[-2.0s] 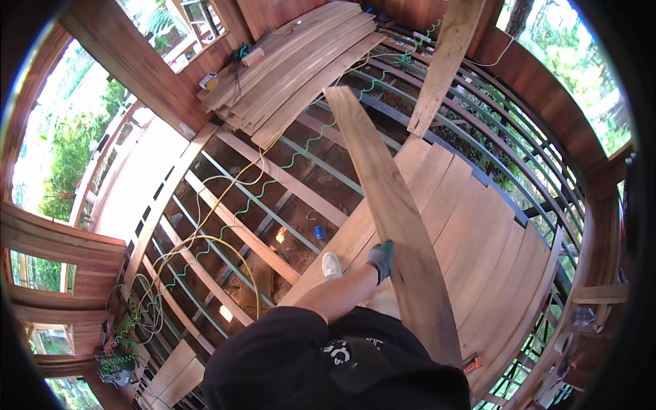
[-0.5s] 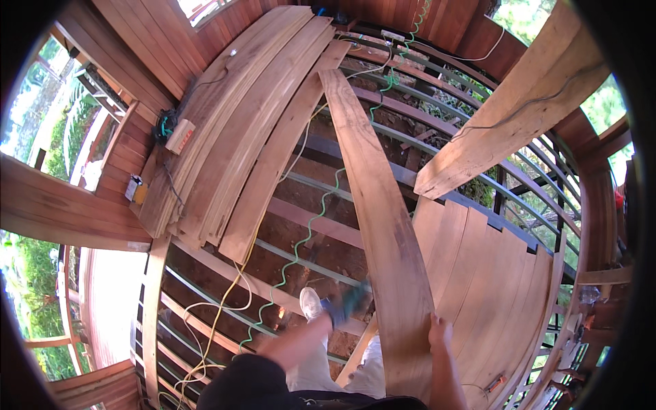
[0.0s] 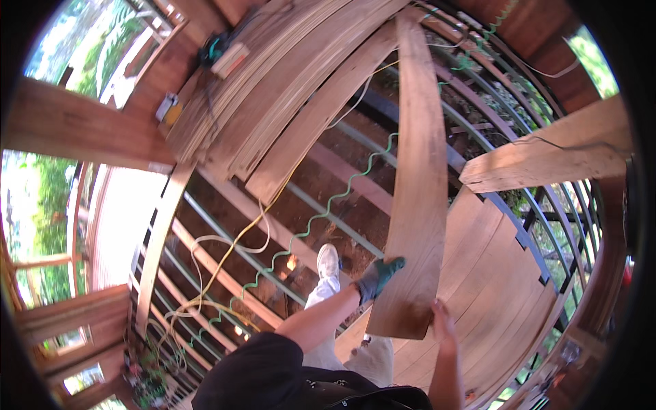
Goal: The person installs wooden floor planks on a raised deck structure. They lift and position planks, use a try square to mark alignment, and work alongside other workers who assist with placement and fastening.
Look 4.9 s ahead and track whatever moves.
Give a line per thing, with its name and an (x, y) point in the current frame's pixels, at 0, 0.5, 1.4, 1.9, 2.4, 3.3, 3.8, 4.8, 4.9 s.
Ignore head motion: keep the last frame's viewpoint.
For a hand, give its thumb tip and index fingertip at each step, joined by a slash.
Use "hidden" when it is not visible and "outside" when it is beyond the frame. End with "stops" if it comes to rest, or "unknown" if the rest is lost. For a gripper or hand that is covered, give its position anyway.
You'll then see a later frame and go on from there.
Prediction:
wide wooden plank with dark knots: (420, 184) (375, 190) (325, 115) (325, 115) hidden hidden hidden hidden hidden
left hand: (404, 261)/(404, 263) (315, 310)/(324, 309) (267, 219)/(265, 215) (357, 276)/(361, 278) (479, 357)/(476, 352) (527, 375)/(526, 370) (537, 352)/(538, 345) (534, 344)/(533, 342) (533, 350)/(532, 349)
right hand: (434, 295)/(432, 293) (360, 292)/(360, 290) (384, 380)/(383, 383) (342, 397)/(337, 395) (379, 392)/(374, 391) (471, 402)/(468, 401) (517, 392)/(515, 391) (524, 358)/(523, 357) (525, 359)/(524, 358)

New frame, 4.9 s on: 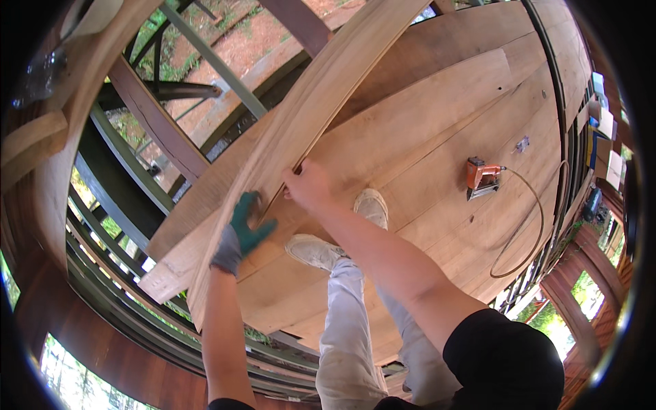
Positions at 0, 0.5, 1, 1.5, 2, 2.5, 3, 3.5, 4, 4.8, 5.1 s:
long wooden plank with streaked grain: (313, 102) (314, 63) (268, 118) (329, 50) (342, 33) (343, 20) (595, 127) hidden hidden hidden hidden
left hand: (266, 218)/(254, 194) (245, 205)/(236, 191) (237, 197)/(228, 189) (237, 199)/(229, 190) (237, 194)/(227, 183) (258, 142)/(246, 131) outside unknown
right hand: (284, 169)/(290, 176) (253, 163)/(269, 167) (243, 154)/(258, 161) (244, 156)/(262, 161) (235, 158)/(257, 163) (440, 310)/(445, 309) (431, 321)/(427, 322) (586, 234)/(582, 236) unknown

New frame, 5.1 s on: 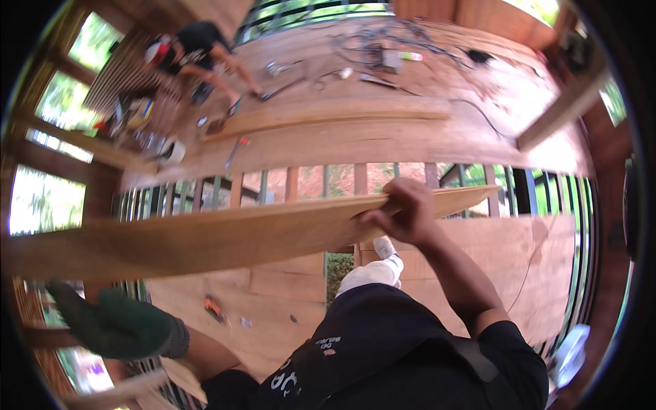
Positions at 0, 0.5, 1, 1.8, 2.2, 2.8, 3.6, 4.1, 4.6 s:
long wooden plank with streaked grain: (282, 232) (274, 50) (452, 48) (417, 147) (384, 207) (357, 216) (356, 224) (433, 235) (438, 210)
left hand: (120, 273)/(83, 264) (253, 141)/(207, 117) (553, 58)/(532, 15) (296, 198)/(313, 178) (319, 219)/(335, 201) (318, 213)/(320, 209) (303, 232)/(320, 215) (306, 247)/(320, 237) (306, 226)/(310, 228)
right hand: (362, 217)/(385, 198) (389, 68)/(377, 65) (579, 58)/(571, 42) (575, 164)/(567, 149) (571, 208)/(557, 196) (569, 214)/(554, 205) (543, 228)/(528, 221) (549, 234)/(539, 233) (525, 217)/(517, 221)

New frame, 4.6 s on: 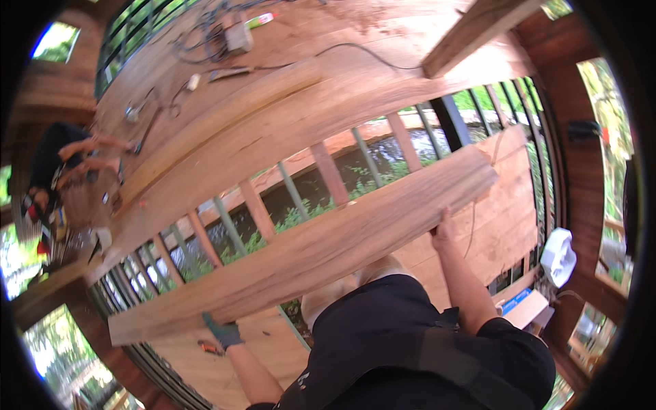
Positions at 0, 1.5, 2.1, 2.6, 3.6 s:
long wooden plank with streaked grain: (318, 251) (277, 234) (265, 183) (313, 168) (325, 162)
left hand: (203, 315)/(212, 303) (255, 254)/(260, 250) (238, 206)/(240, 199) (242, 208)/(248, 205) (254, 200)/(258, 200)
right hand: (448, 207)/(439, 207) (453, 180)/(446, 177) (392, 149)/(387, 148) (377, 154)/(377, 155) (374, 150)/(375, 157)

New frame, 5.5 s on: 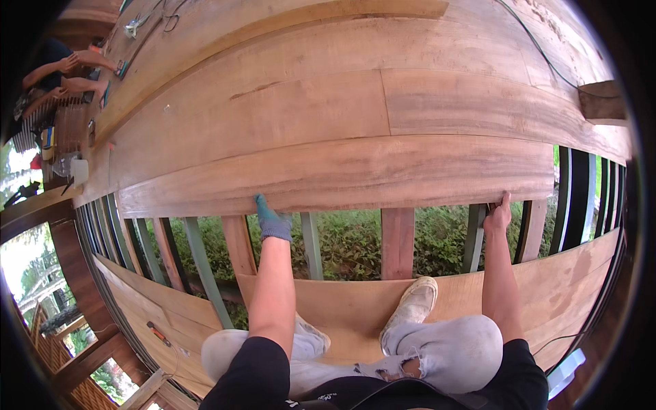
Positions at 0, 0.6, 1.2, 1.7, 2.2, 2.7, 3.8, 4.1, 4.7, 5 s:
long wooden plank with streaked grain: (333, 174) (336, 172) (321, 179) (276, 172) (253, 185) (227, 183) stops
try square with orange handle: (110, 162) (110, 162) (110, 162) (110, 162) (110, 162) (110, 162) (110, 162) (110, 162) (137, 135) (320, 107)
left hand: (256, 196)/(264, 192) (256, 186)/(265, 185) (267, 186)/(278, 184) (285, 179)/(300, 189) (262, 192)/(265, 197) (182, 167)/(170, 173) (154, 174)/(149, 184) (152, 169)/(147, 179) (152, 175)/(148, 186) (157, 180)/(155, 189)
right hand: (509, 194)/(501, 188) (509, 191)/(501, 185) (514, 188)/(505, 184) (314, 167)/(293, 145) (260, 145)/(250, 123) (278, 148)/(266, 125) (159, 130)/(149, 121) (122, 143)/(117, 134) (161, 115)/(165, 111) (345, 130)/(362, 139)

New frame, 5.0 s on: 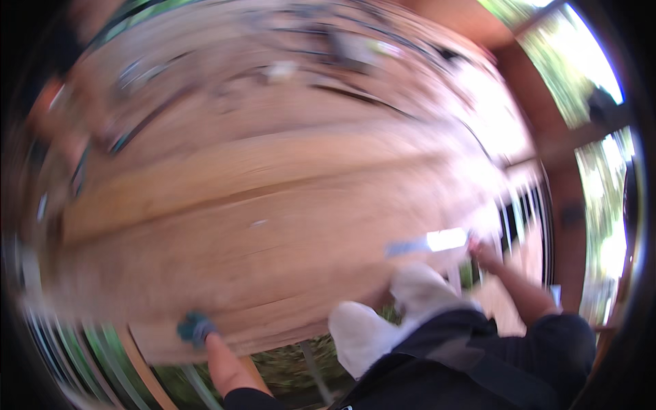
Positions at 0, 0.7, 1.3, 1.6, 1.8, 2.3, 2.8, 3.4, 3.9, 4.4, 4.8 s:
long wooden plank with streaked grain: (318, 313) (318, 313) (318, 313) (318, 313) (318, 313) (318, 313) (318, 313) (426, 267) (444, 269) stops
try square with orange handle: (443, 241) (507, 273) (485, 268) (516, 259) (498, 241) (519, 274) (516, 229) (515, 238) (506, 234) (483, 240) (478, 239)
left hand: (187, 315)/(180, 325) (399, 237)/(378, 221) (402, 233)/(391, 211) (462, 201)/(456, 189) (467, 204)/(461, 192) (467, 209)/(462, 197) (470, 207)/(461, 202) (465, 255)/(457, 256) (479, 247)/(477, 249) (494, 253)/(489, 251) (490, 234)/(485, 228)
right hand: (464, 250)/(467, 252) (506, 293)/(502, 293) (489, 287)/(488, 285) (515, 267)/(515, 264) (491, 236)/(493, 239) (517, 272)/(523, 262) (517, 240)/(515, 239) (517, 250)/(514, 249) (506, 229)/(505, 229) (501, 254)/(501, 245) (492, 264)/(489, 264)

